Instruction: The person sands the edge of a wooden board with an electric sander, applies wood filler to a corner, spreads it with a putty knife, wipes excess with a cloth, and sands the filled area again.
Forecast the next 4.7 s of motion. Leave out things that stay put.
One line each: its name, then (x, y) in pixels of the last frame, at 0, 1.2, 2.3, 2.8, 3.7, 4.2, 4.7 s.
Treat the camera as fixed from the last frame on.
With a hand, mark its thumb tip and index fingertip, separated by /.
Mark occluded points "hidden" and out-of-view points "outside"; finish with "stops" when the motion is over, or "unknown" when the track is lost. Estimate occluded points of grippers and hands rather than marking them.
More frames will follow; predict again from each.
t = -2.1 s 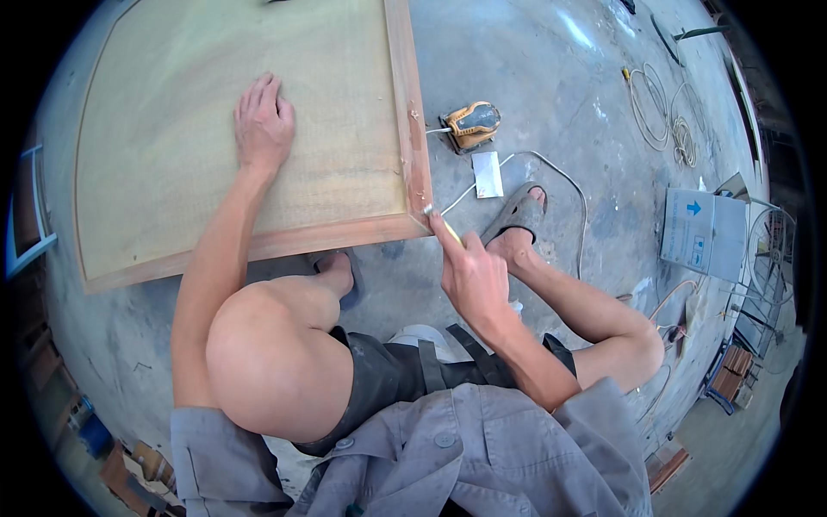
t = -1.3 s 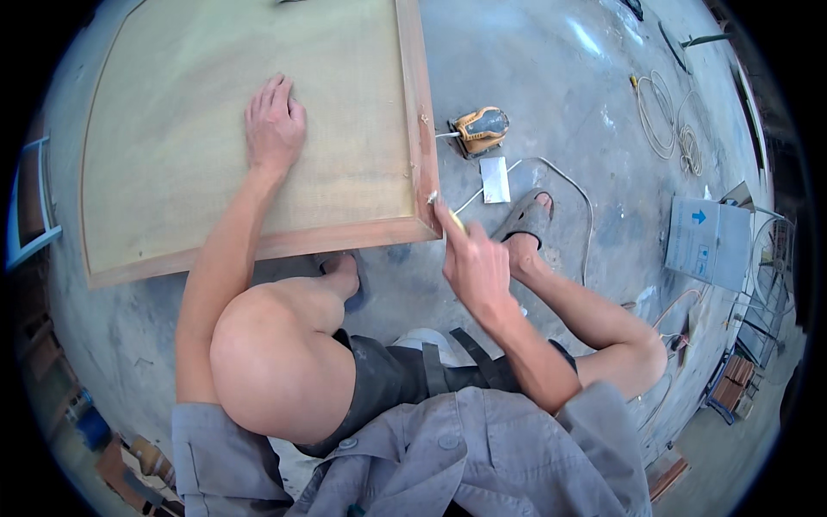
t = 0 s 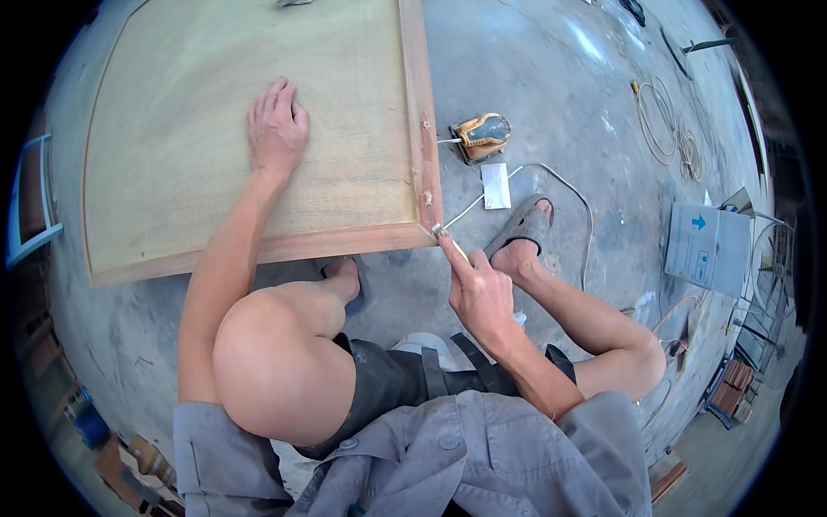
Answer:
yellow utility knife: (459, 249) (441, 205) (444, 235) (440, 207) (442, 193) (440, 167) (440, 150)
right hand: (454, 265)/(440, 227) (448, 233)/(432, 193) (443, 257)/(428, 216) (442, 236)/(427, 190) (445, 206)/(435, 179) (444, 185)/(435, 158) (444, 170)/(430, 135)

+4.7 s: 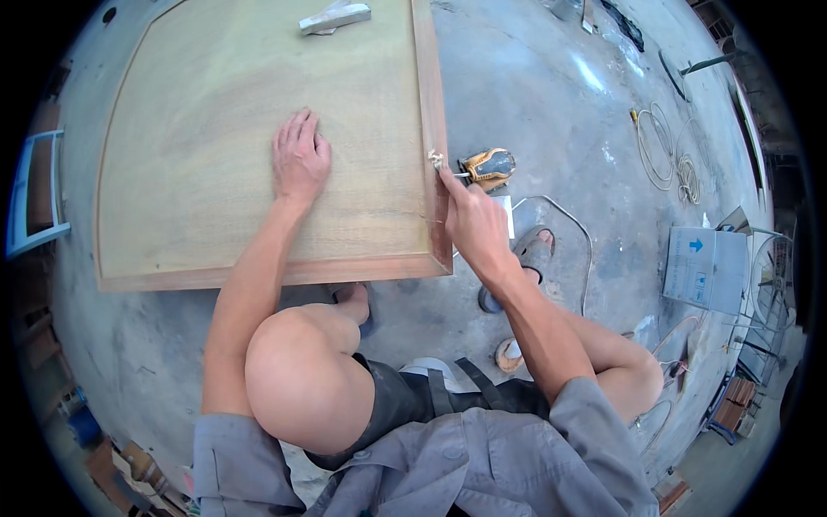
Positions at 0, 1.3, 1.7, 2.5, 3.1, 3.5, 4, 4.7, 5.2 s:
orange electric palm sander: (490, 168) (490, 168) (490, 168) (488, 173) (512, 174) (444, 164) (432, 150) (434, 154) (429, 135)
yellow utility knife: (452, 185) (461, 197) (461, 199) (474, 273) stops
right hand: (455, 203)/(443, 170) (461, 208)/(452, 176) (460, 212)/(449, 184) (477, 158)/(512, 170) (527, 186)/(538, 146) (455, 153)/(470, 113) (439, 139)/(448, 107) (439, 140)/(444, 110) (438, 128)/(444, 100)

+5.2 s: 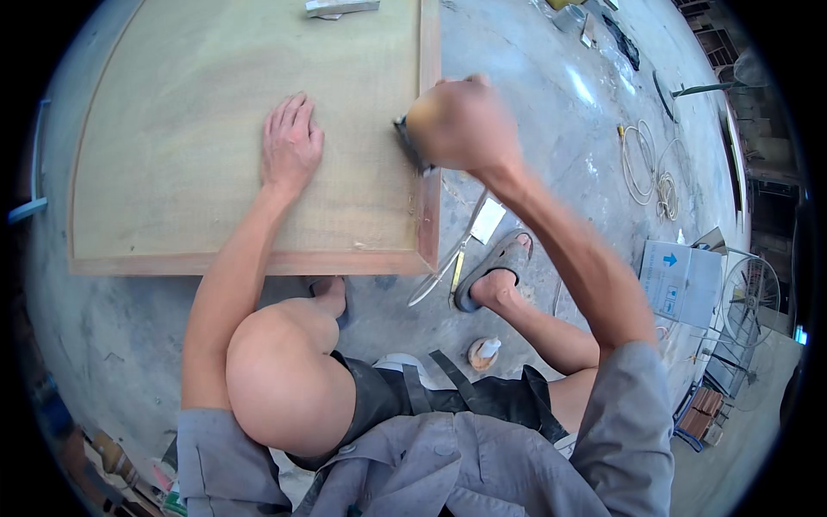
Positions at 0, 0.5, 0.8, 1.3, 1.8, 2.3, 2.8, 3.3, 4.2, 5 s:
orange electric palm sander: (425, 132) (425, 134) (431, 132) (419, 178) (420, 182) (421, 184) (417, 183) (420, 181) (427, 287) (434, 283)
right hand: (435, 125)/(445, 99) (426, 137)/(436, 106) (430, 129)/(440, 101) (429, 177)/(438, 150) (425, 185)/(436, 156) (429, 189)/(437, 162) (422, 187)/(430, 160) (426, 186)/(429, 155) (440, 318)/(430, 301) (452, 309)/(438, 288)

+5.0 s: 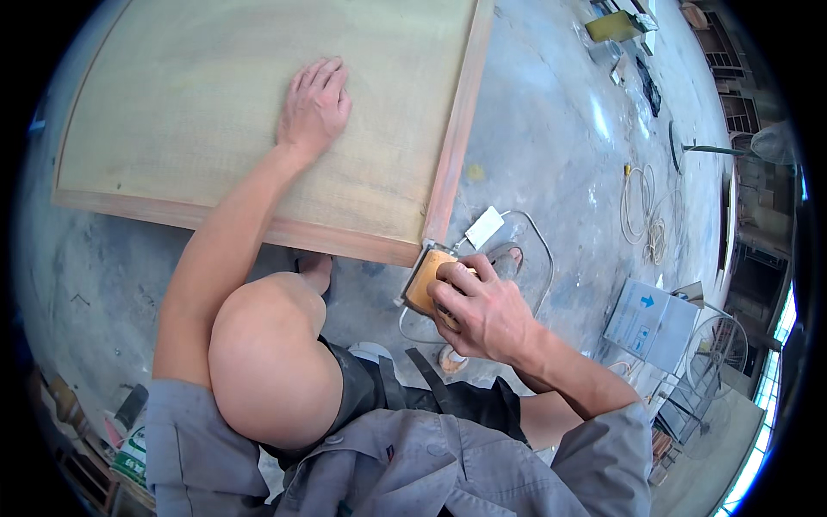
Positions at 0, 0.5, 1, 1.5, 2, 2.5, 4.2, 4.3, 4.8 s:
orange electric palm sander: (434, 282) (435, 256) (441, 203) (443, 184) (441, 207) (434, 241) (449, 149) (455, 138) (432, 231)
right hand: (447, 311)/(438, 288) (450, 287)/(447, 260) (454, 211)/(456, 182) (452, 189)/(464, 164) (447, 219)/(457, 193) (437, 253)/(449, 228) (459, 140)/(475, 118) (462, 133)/(479, 111) (434, 251)/(444, 222)

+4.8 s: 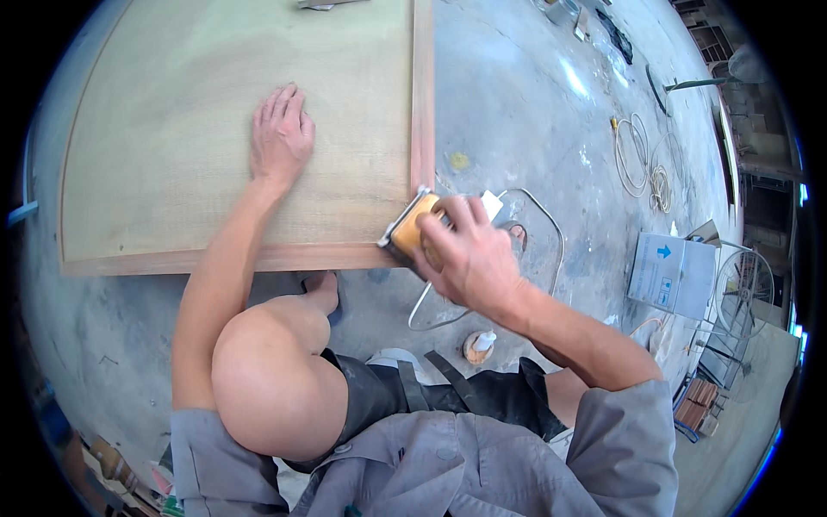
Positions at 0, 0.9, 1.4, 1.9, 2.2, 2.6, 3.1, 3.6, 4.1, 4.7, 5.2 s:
orange electric palm sander: (417, 229) (432, 17) (450, 247) (415, 61) (421, 22) (404, 123) (429, 30) (419, 139) (438, 175) (426, 213) (420, 195)
left hand: (300, 114)/(298, 91) (302, 128)/(301, 103) (298, 118)/(296, 95) (298, 129)/(296, 104) (300, 131)/(300, 105) (300, 125)/(297, 100) (301, 129)/(300, 104) (297, 120)/(296, 94) (280, 193)/(282, 162) (237, 213)/(229, 184) (236, 212)/(228, 183)
right hand: (425, 248)/(427, 218) outside (461, 254)/(476, 227) (417, 42)/(426, 23) outside (402, 110)/(408, 85) (425, 7)/outside (419, 127)/(424, 102) (444, 168)/(452, 144) (431, 207)/(435, 175) (427, 193)/(434, 163)

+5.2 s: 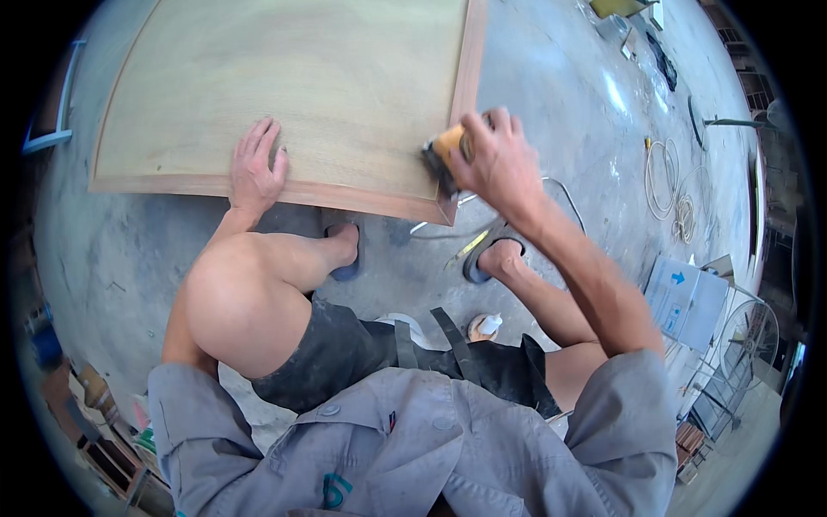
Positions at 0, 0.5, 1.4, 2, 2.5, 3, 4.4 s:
orange electric palm sander: (450, 156) (499, 191) (452, 237) (449, 234) (443, 233) (443, 161) (453, 86)
right hand: (456, 156)/(467, 130) (502, 203)/(508, 182) (462, 261)/(457, 245) (463, 253)/(457, 233) (458, 252)/(450, 232) (460, 166)/(457, 141) (456, 68)/(468, 52)

